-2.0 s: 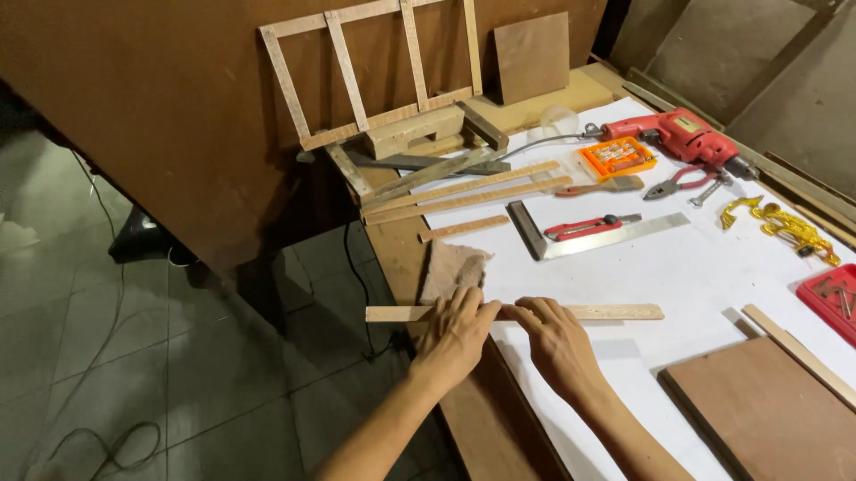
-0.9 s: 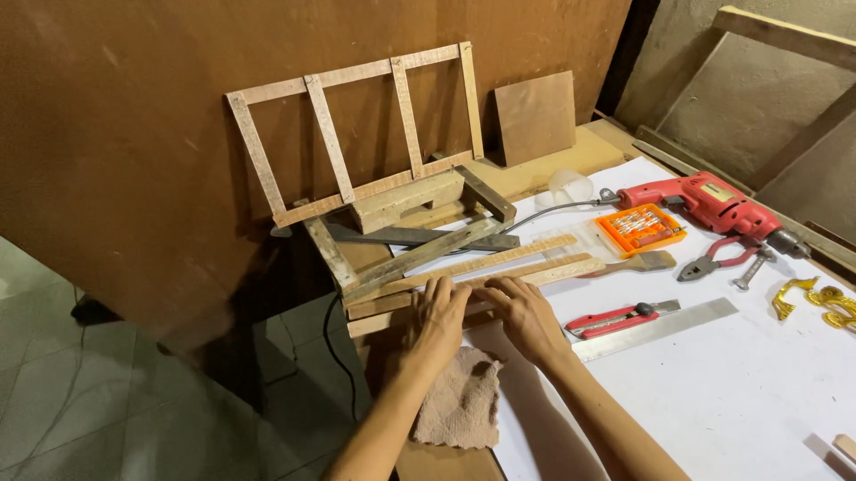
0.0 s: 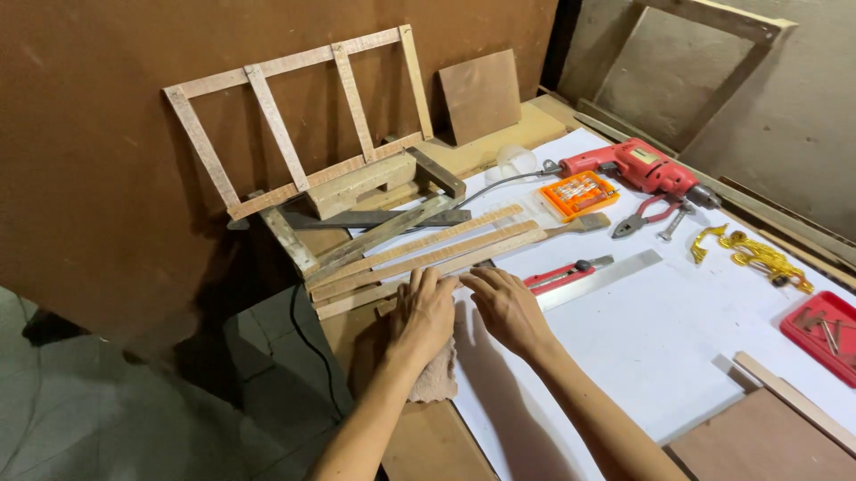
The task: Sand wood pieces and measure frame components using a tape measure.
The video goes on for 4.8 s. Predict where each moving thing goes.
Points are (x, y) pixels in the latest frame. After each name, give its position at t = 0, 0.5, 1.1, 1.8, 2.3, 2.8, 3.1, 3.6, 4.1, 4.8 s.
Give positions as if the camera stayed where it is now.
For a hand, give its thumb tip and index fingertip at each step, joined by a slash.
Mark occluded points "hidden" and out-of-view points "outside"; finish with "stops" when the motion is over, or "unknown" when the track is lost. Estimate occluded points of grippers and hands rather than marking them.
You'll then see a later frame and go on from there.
left hand: (442, 298)/(452, 281) (532, 379)/(537, 352) outside outside outside outside outside outside outside outside
right hand: (473, 298)/(464, 277) (552, 385)/(552, 356) outside outside outside outside outside outside outside outside

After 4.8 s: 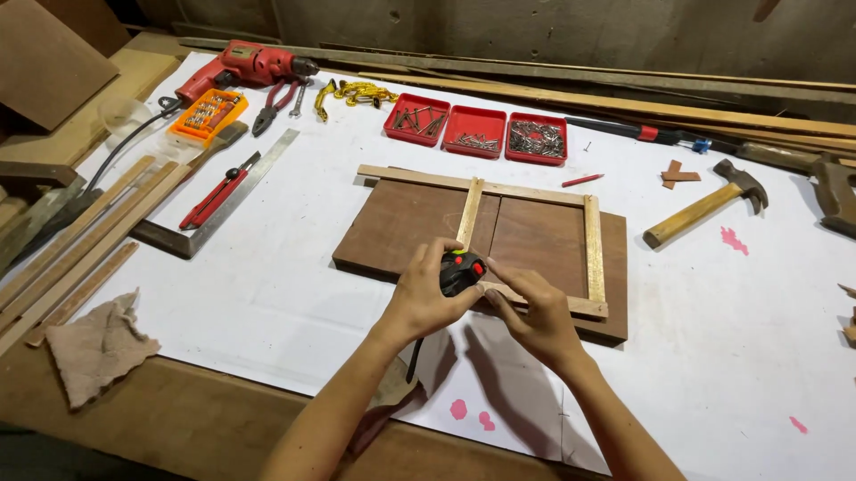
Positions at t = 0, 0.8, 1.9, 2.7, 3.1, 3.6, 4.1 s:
black and neon green tape measure: (460, 271) (456, 274) (456, 269) (460, 258) (462, 264) (456, 269) (461, 251)
left hand: (483, 291)/(459, 248) (472, 279)/(449, 245) (474, 274)/(450, 242) (473, 280)/(455, 218) (479, 277)/(451, 225) (482, 290)/(448, 224) (480, 249)/(455, 208)
right hand: (490, 294)/(489, 260) (474, 304)/(473, 279) (476, 302)/(476, 282) (487, 255)/(479, 234) (488, 252)/(482, 243) (500, 236)/(481, 226) (499, 222)/(487, 206)

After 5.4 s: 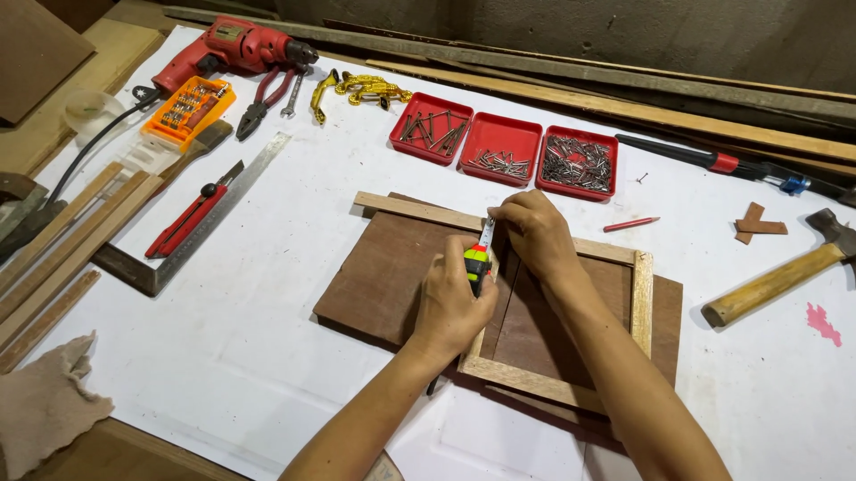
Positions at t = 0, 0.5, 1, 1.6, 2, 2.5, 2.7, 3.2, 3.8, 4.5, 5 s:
black and neon green tape measure: (475, 266) (474, 265) (477, 266) (462, 299) (454, 317) (451, 331) (447, 342) (442, 374) (445, 381) stops
left hand: (489, 282)/(472, 248) (485, 275)/(468, 244) (486, 280)/(467, 249) (474, 310)/(458, 279) (463, 331)/(448, 297) (463, 345)/(449, 309) (459, 356)/(446, 319) (452, 384)/(440, 348) (460, 383)/(444, 352) stops
right hand: (504, 220)/(493, 209) (495, 223)/(485, 211) (487, 246)/(486, 220) (478, 260)/(473, 253) (475, 268)/(476, 256) (480, 299)/(472, 255) (475, 299)/(465, 261) (474, 295)/(466, 259) (474, 293)/(467, 258) (473, 287)/(469, 259) (472, 286)/(469, 258)

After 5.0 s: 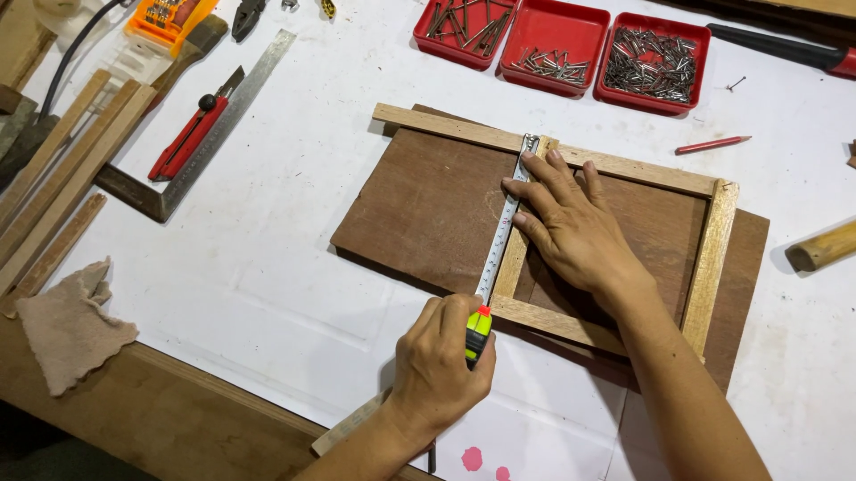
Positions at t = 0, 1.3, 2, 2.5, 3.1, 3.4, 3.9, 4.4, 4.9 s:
black and neon green tape measure: (476, 334) (465, 327) (463, 320) (489, 349) (488, 335) (477, 334) (490, 327) stops
left hand: (488, 332)/(474, 303) (483, 330)/(465, 297) (484, 319)/(465, 289) (514, 368)/(520, 343) (505, 359)/(517, 335) (491, 357)/(509, 334) (471, 360)/(511, 327) (477, 367)/(515, 326) (477, 358)/(510, 334)
right hand: (512, 220)/(509, 185) (517, 220)/(507, 184) (528, 235)/(519, 206) (603, 364)/(589, 326) (653, 401)/(642, 362) (654, 401)/(637, 361) (654, 400)/(636, 356) (652, 401)/(641, 360) (660, 401)/(634, 363)

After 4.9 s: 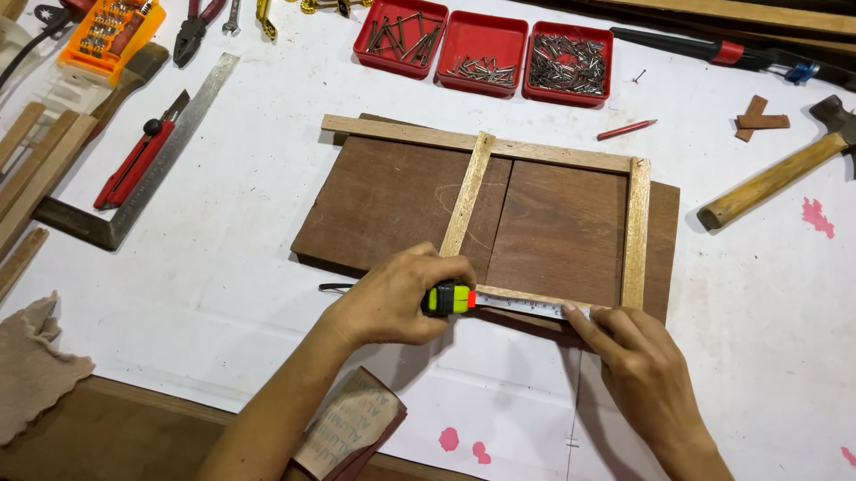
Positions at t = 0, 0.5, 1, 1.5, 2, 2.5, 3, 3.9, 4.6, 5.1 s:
black and neon green tape measure: (447, 299) (438, 290) (435, 292) (439, 297) (436, 302) (436, 300) (460, 311) (624, 316) (833, 159) (758, 123)
left hand: (435, 322)/(463, 297) (440, 311)/(457, 289) (431, 309)/(454, 284) (436, 312)/(457, 285) (432, 313)/(453, 289) (440, 311)/(453, 293) (459, 338)/(478, 312) (670, 375)/(673, 330) outside (794, 127)/(750, 98)
right hand: (599, 342)/(573, 310) (557, 358)/(556, 301) (524, 358)/(509, 301) (508, 351)/(496, 293) (498, 354)/(493, 292) (558, 340)/(521, 292) (556, 332)/(549, 299) (679, 360)/(681, 327) outside (800, 139)/(840, 105)

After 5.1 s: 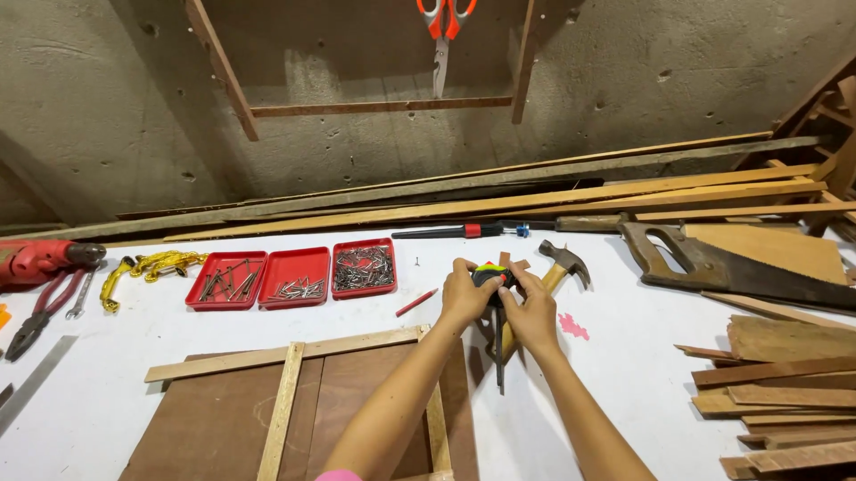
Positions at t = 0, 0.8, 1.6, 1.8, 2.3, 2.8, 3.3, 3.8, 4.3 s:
black and neon green tape measure: (490, 281) (471, 298) (477, 303) stops
left hand: (500, 280)/(472, 268) (448, 279)/(439, 268) (359, 285)/(358, 277) (358, 277)/(357, 274) (359, 280)/(361, 277) (352, 268)/(356, 263) (357, 277)/(359, 276) (368, 285)/(368, 277) (361, 280)/(362, 274)
right hand: (502, 288)/(511, 262) (457, 292)/(452, 270) (385, 285)/(375, 277) (380, 288)/(373, 273) (377, 280)/(377, 276) (374, 274)/(374, 272) (374, 274)/(372, 271) (383, 291)/(384, 280) (377, 279)/(377, 277)

